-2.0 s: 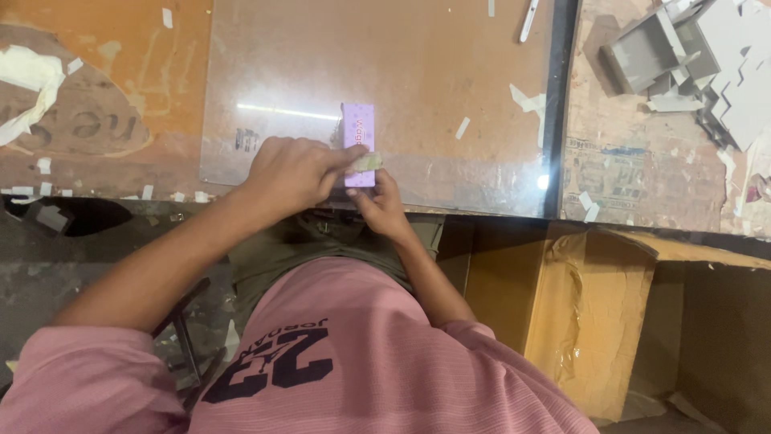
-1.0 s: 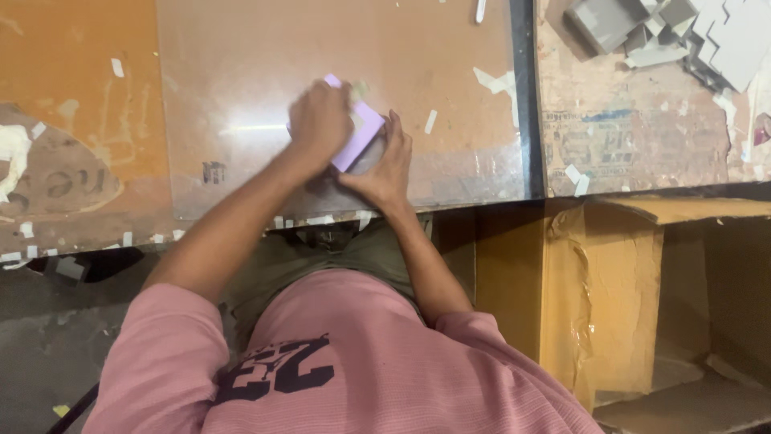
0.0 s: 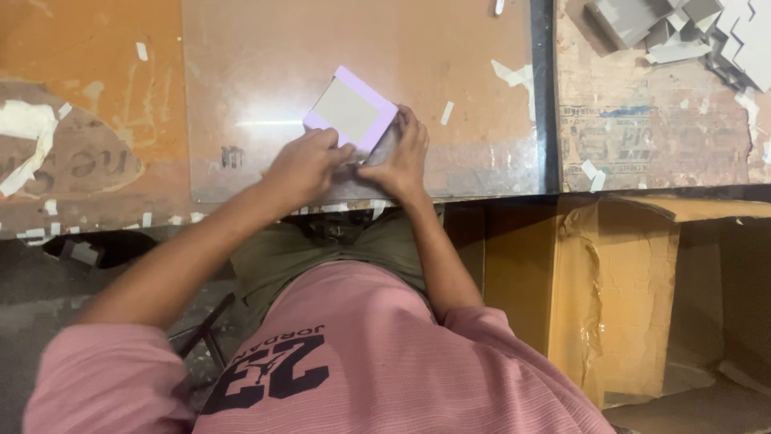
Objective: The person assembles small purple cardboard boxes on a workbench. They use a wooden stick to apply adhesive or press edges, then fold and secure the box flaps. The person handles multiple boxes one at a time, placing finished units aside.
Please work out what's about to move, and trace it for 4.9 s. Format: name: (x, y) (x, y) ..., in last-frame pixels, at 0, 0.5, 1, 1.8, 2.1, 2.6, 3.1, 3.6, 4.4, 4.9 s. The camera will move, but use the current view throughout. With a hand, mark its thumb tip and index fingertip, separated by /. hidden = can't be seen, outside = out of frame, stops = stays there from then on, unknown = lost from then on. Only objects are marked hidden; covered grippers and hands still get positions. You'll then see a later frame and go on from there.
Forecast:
small purple cardboard box: (352, 115) (379, 123) (570, 222) (383, 151) (382, 147) (382, 146) (383, 146) (542, 220) hidden hidden
flat wooden stick: (319, 163) (245, 119) (232, 149) (230, 134) stops
left hand: (340, 161)/(351, 151) (255, 106)/(251, 88) (286, 128)/(289, 114) (349, 155)/(347, 133) (352, 159)/(346, 132) (346, 157)/(348, 134) (340, 170)/(352, 151) (322, 153)/(326, 129) (322, 145)/(324, 120) (304, 122)/(295, 96)
right hand: (353, 164)/(405, 106) (372, 167)/(431, 116) (523, 260)/(618, 258) (367, 195)/(426, 157) (366, 191)/(424, 154) (365, 187)/(426, 153) (368, 190)/(424, 152) (517, 256)/(591, 246) (631, 215)/(675, 224) (344, 131)/(352, 104)

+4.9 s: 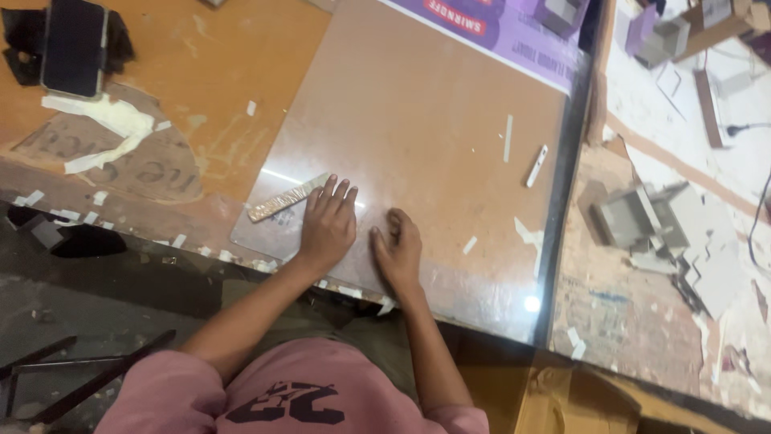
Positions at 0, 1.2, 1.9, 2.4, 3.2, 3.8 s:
flat wooden stick: (289, 198) (361, 126) hidden hidden (363, 132) (366, 130)
left hand: (351, 212)/(354, 191) (394, 130)/(395, 119) unknown
right hand: (378, 230)/(393, 212) (483, 107)/(498, 100) (491, 250)/(516, 251) (488, 240)/(516, 241) (475, 244)/(505, 248) unknown

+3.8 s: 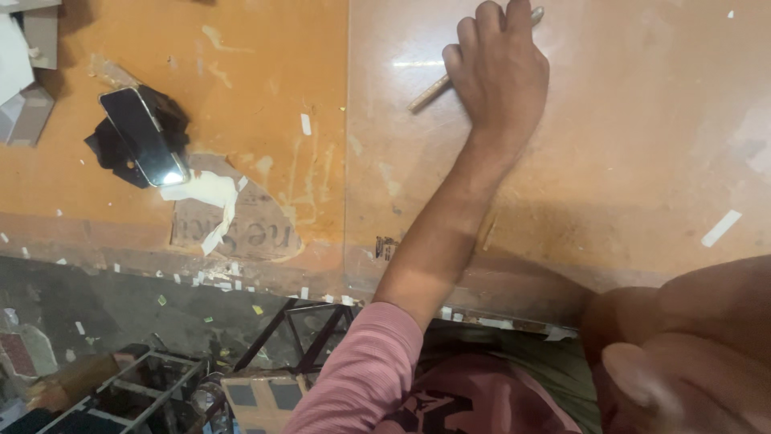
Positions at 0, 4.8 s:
flat wooden stick: (476, 61) (502, 85)
left hand: (516, 37)/(521, 6) (576, 41)/(574, 40)

